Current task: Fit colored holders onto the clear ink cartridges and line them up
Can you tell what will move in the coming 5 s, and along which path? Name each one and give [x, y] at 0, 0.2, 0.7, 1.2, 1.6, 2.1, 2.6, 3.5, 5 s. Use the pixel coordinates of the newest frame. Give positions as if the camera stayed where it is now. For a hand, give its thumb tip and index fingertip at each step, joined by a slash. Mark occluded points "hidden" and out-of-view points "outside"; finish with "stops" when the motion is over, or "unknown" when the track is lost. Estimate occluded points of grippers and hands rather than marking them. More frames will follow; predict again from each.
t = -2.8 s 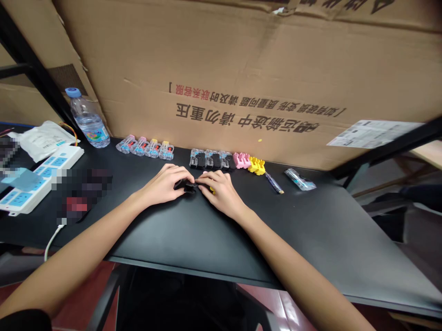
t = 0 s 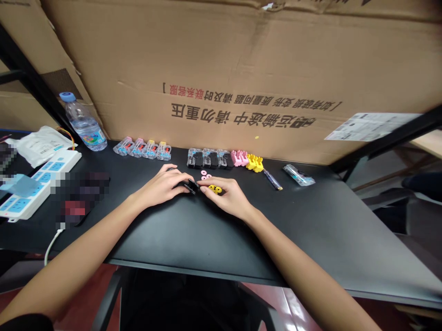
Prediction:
black plastic holder: [191, 187] [191, 187] [192, 187] [189, 178] [190, 172] [194, 181] [204, 177] [222, 172] [192, 180]
clear ink cartridge with red and blue parts: hidden hidden hidden hidden [174, 180] [174, 180] [174, 180] [176, 167] [175, 183]
left hand: [188, 189]/[194, 183] [189, 190]/[194, 183] [189, 190]/[195, 184] [188, 184]/[191, 174] [189, 178]/[185, 168] [192, 188]/[190, 179] [176, 164]/[177, 153] [184, 176]/[179, 177] [188, 184]/[187, 178]
right hand: [202, 188]/[195, 185] [202, 188]/[195, 185] [203, 187]/[194, 184] [203, 185]/[193, 183] [194, 184]/[193, 169] [199, 186]/[199, 177] [202, 183]/[208, 176] [215, 172]/[217, 165] [204, 188]/[198, 178]

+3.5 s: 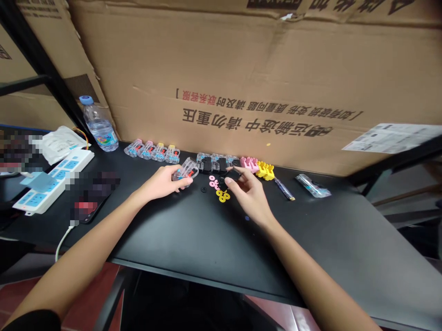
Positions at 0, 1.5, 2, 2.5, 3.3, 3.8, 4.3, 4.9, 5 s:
black plastic holder: [231, 178] [200, 185] [193, 175] [193, 177] [195, 181] stops
clear ink cartridge with red and blue parts: [186, 171] [183, 188] stops
left hand: [193, 180]/[187, 181] [196, 189]/[195, 183] [191, 178]/[187, 175] [192, 180]/[188, 175] [195, 185]/[192, 178] stops
right hand: [225, 179]/[226, 171] [212, 194]/[206, 183] [206, 194]/[201, 195] [225, 157]/[219, 157] [221, 161]/[217, 159] [216, 169]/[214, 160] stops

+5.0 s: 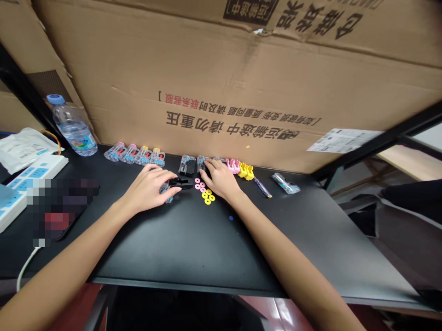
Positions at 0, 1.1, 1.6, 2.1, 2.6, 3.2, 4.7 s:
black plastic holder: [181, 183] [181, 182] [203, 187] [205, 184] [200, 186] [198, 187] [194, 193]
clear ink cartridge with red and blue parts: [166, 192] [166, 192] [169, 187] [171, 176] [183, 179] [185, 179] [186, 200]
left hand: [180, 187]/[177, 180] [178, 186]/[176, 180] [177, 188]/[174, 174] [180, 180]/[172, 184] [187, 190]/[184, 186] [187, 192]/[187, 186] [179, 193]/[195, 179]
right hand: [200, 170]/[200, 163] [200, 177]/[198, 165] [199, 193]/[200, 182] [205, 185]/[209, 179] [200, 188]/[209, 186] [199, 187]/[206, 189] [197, 187]/[192, 178]

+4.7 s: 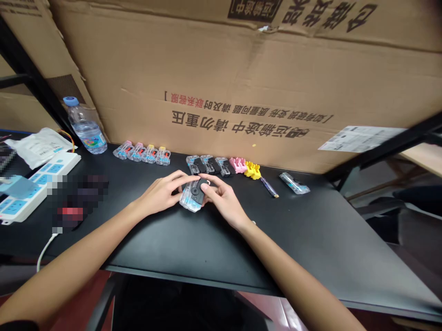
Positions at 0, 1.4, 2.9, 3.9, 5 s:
black plastic holder: [198, 190] [182, 182] [186, 161] stops
clear ink cartridge with red and blue parts: [190, 197] [174, 179] [180, 157] stops
clear ink cartridge with yellow cap: [163, 156] [163, 156] [163, 156] [163, 156] [179, 192]
yellow plastic holder: [256, 172] [256, 172] [256, 172] [256, 172] [265, 166]
left hand: [183, 190]/[199, 177] [181, 191]/[176, 166] [169, 162]/[186, 157] [168, 174]/[171, 164] [183, 190]/[185, 193]
right hand: [200, 184]/[196, 176] [213, 177]/[209, 170] [237, 168]/[222, 158] [221, 177]/[215, 176] [265, 169]/[265, 167]

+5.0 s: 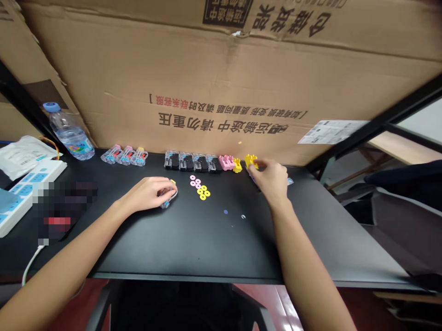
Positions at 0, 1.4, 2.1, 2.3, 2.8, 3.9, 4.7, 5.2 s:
clear ink cartridge with yellow cap: [169, 193] [169, 178] stops
yellow plastic holder: [251, 163] [183, 196] [185, 199] [186, 199] [185, 199] [186, 192] stops
small yellow ring: [207, 193] [208, 194] [211, 194] [210, 193] [207, 188] [193, 190] [195, 193] hidden
left hand: [174, 191]/[177, 194] [186, 209]/[186, 185] [186, 217]/[191, 189] [186, 218]/[191, 189] [186, 214]/[191, 189] [190, 207]/[187, 182] [188, 198]/[191, 180] [187, 202]/[188, 176]
right hand: [251, 165]/[252, 163] [208, 198]/[207, 193] [209, 196]/[211, 194] [208, 192]/[212, 194] [207, 190]/[209, 192] [193, 192]/[190, 187] [193, 188]/[189, 189] [193, 187]/[190, 189]

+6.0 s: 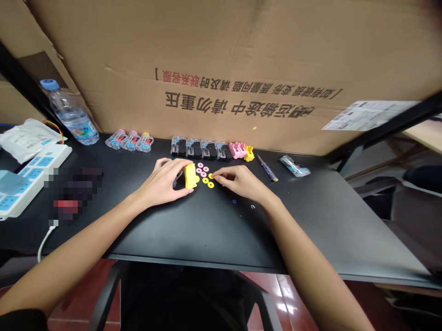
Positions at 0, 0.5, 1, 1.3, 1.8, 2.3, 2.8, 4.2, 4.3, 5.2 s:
clear ink cartridge with yellow cap: [175, 164] [175, 164] [175, 164] [175, 164] [175, 164] [175, 164] [175, 164] [178, 163] [178, 160] [187, 165]
yellow plastic holder: [191, 177] [190, 177] [191, 176] [191, 177] [192, 178] [194, 177] [201, 177] [202, 206] [206, 188] [209, 171]
small yellow ring: [211, 185] [211, 185] [200, 179] hidden hidden hidden hidden hidden hidden hidden
left hand: [191, 188]/[194, 165] [190, 188]/[193, 166] [191, 188]/[194, 166] [192, 188]/[195, 167] [192, 189]/[198, 166] [192, 190]/[196, 164] [195, 194]/[198, 166] [183, 168]/[176, 172] [182, 167]/[177, 171] [192, 177]/[190, 177]
right hand: [216, 177]/[211, 179] [208, 188]/[211, 186] [201, 180]/[201, 181] [196, 180]/[198, 178] [195, 180]/[199, 172] [201, 178]/[195, 172] [199, 183]/[193, 170] [197, 214]/[201, 205] [200, 191]/[203, 187] [203, 168]/[204, 171]

